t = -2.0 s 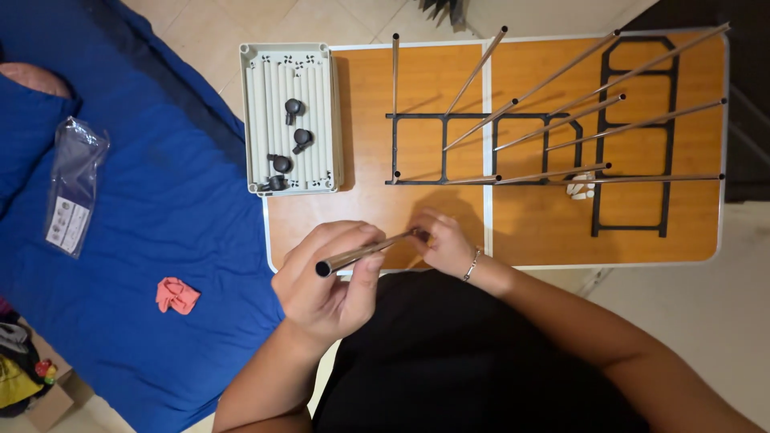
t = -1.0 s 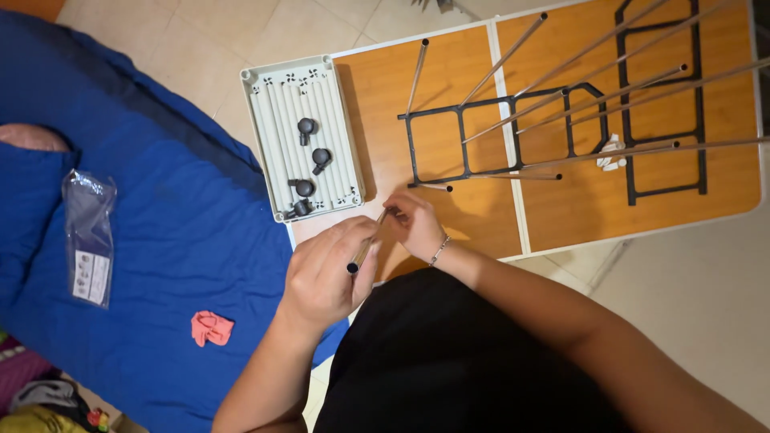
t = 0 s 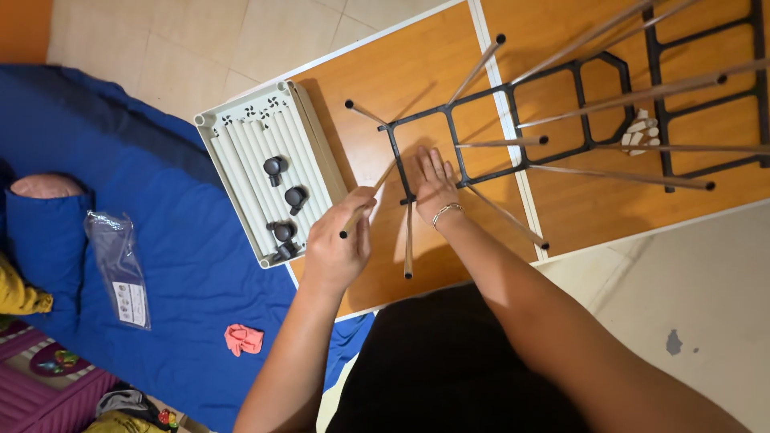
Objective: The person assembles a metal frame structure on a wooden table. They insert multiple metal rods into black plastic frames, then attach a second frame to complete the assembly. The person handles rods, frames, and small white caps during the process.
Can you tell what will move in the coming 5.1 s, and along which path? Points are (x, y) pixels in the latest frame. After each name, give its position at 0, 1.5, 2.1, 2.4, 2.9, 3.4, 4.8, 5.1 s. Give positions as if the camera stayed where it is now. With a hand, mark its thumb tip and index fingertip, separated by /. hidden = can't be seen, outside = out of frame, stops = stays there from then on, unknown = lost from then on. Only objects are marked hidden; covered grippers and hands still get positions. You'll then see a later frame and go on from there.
metal rod: (368, 198) (395, 202) (395, 196) (390, 191) (385, 180) (376, 182) (383, 185) (388, 173)
left hand: (366, 208)/(367, 202) (380, 214)/(392, 189) (384, 207)/(396, 182) (392, 199)/(387, 172) (390, 189)/(379, 168) (387, 199)/(375, 179) (399, 202)/(383, 175) (397, 203)/(377, 173)
right hand: (421, 190)/(416, 156) (423, 193)/(417, 160) (423, 192)/(416, 159) (424, 192)/(416, 159) (446, 226)/(426, 197) (448, 234)/(438, 207) (443, 245)/(432, 232) (467, 249)/(457, 248)

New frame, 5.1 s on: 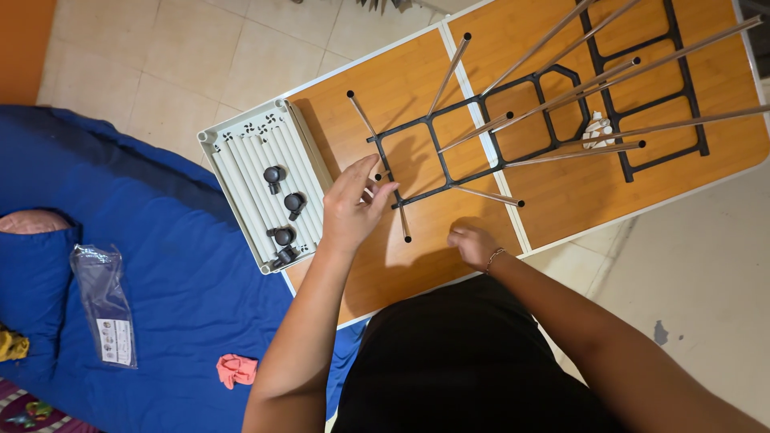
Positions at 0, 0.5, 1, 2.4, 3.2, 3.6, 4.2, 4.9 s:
black plastic ladder-shaped frame: (644, 78) (644, 78) (644, 78) (664, 50) (668, 55) (753, 30) outside outside
left hand: (396, 183)/(376, 155) (363, 213)/(345, 191) (403, 237)/(401, 230) (604, 90)/(589, 64) (600, 81)/(586, 78) (660, 70)/(654, 51) outside (466, 4)/outside
right hand: (461, 243)/(452, 243) (469, 250)/(467, 253) (547, 235)/(546, 229) (654, 157)/(678, 146) (665, 157)/(666, 150) (689, 177)/(697, 173) outside outside

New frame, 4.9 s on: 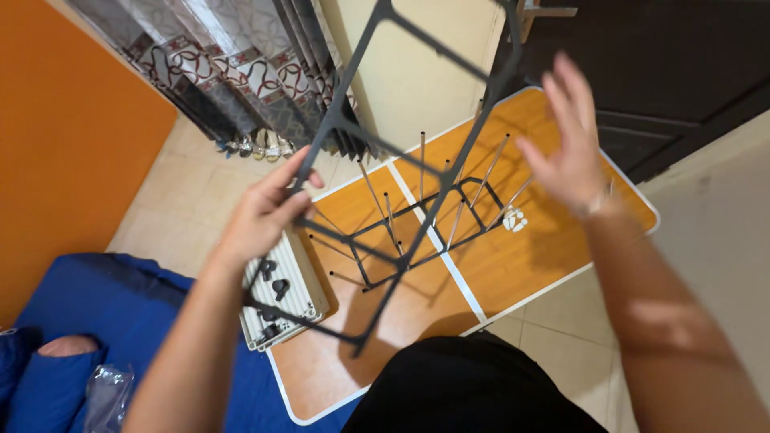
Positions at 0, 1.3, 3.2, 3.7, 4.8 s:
black plastic ladder-shaped frame: (385, 156) (394, 200) (342, 147) (386, 196) (385, 218)
left hand: (307, 197)/(306, 146) (213, 307)/(238, 305) (206, 208)/(206, 200) (230, 254)/(224, 230) (269, 253)/(255, 237)
right hand: (521, 139)/(544, 78) (538, 69)/(539, 45) (581, 66)/(546, 70) (530, 106)/(520, 97) (462, 130)/(459, 124)

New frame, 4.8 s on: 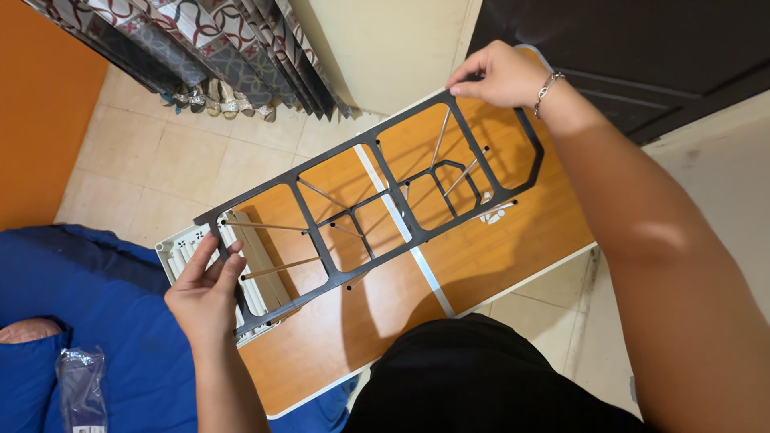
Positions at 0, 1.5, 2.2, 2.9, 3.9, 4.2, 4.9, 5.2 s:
black plastic frame with metal rods: (401, 216) (406, 220) (401, 209) (435, 178) (414, 182) (406, 180) (366, 206) (377, 201)
black plastic ladder-shaped frame: (367, 207) (364, 217) (363, 204) (324, 190) (296, 210) (363, 215) (87, 384) (104, 307)
left hand: (235, 256)/(216, 237) (224, 295)/(209, 280) (215, 296)/(205, 281) (210, 303)/(201, 285) (245, 279)/(238, 265) (252, 283)/(245, 269) (202, 329)/(191, 320) (210, 362)/(195, 351)
right hand: (454, 93)/(450, 85) (477, 182)/(483, 175) (472, 173)/(475, 167) (519, 112)/(519, 124) (526, 76)/(521, 91) (516, 76)/(509, 94) (489, 62)/(485, 84) (500, 54)/(494, 75)

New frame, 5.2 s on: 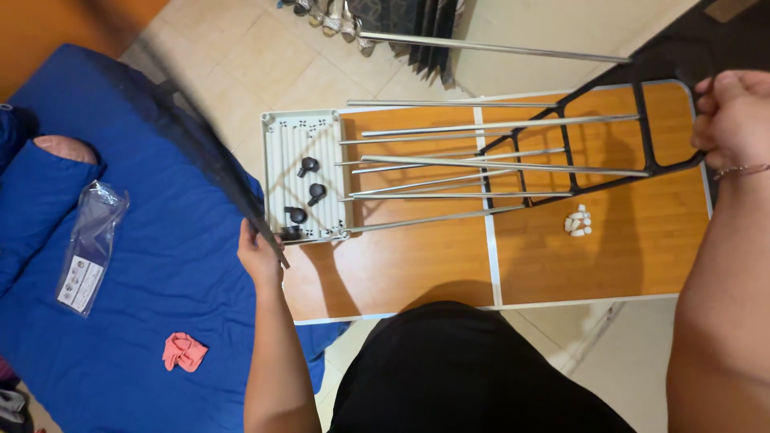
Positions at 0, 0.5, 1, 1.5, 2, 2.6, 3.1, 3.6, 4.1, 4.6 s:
black plastic frame with metal rods: (571, 144) (569, 148) (561, 147) (568, 147) (574, 150) (579, 148) (600, 155) (606, 158) (590, 156) (592, 159)
black plastic ladder-shaped frame: (199, 138) (252, 141) (292, 157) (298, 160) (316, 155) stops
left hand: (262, 236)/(252, 220) (275, 264)/(254, 258) (286, 259)/(260, 266) (294, 254)/(259, 261) (280, 248)/(245, 261) (335, 225)/(322, 201) (493, 205)/(478, 168) (525, 305)/(522, 279) (598, 228)/(587, 200) (593, 218)/(589, 210)
right hand: (725, 76)/(705, 93) (713, 78)/(694, 95) (698, 80)/(680, 94) (679, 81)/(663, 98) (673, 88)/(656, 104) (686, 92)/(670, 105) (669, 105)/(653, 114) (687, 104)/(666, 116) (682, 104)/(663, 119) (681, 110)/(661, 120)

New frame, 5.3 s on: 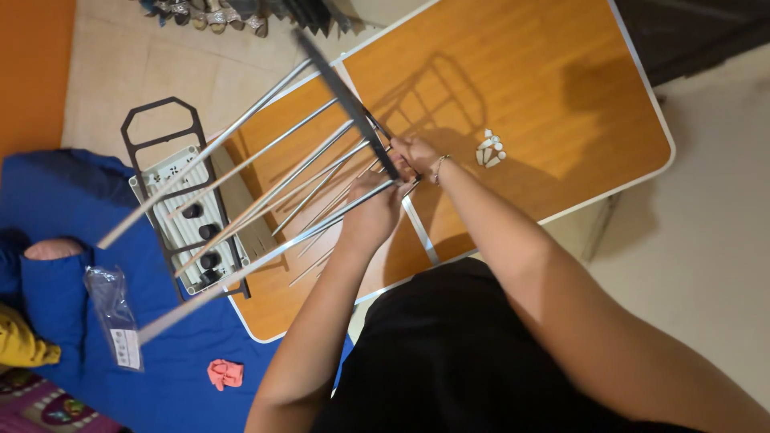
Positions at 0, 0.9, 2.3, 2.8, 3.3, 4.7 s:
black plastic frame with metal rods: (367, 130) (383, 138) (371, 136) (375, 132) (367, 133) (359, 125)
left hand: (411, 188)/(407, 181) (411, 189)/(411, 187) (413, 196)/(416, 189) (411, 201)/(409, 185) (285, 190)/(282, 174) (269, 173)/(257, 145)
right hand: (392, 142)/(391, 152) (404, 160)/(400, 165) (355, 105)/(311, 41) (374, 61)/(345, 41) (386, 45)/(356, 37) (379, 36)/(350, 29)

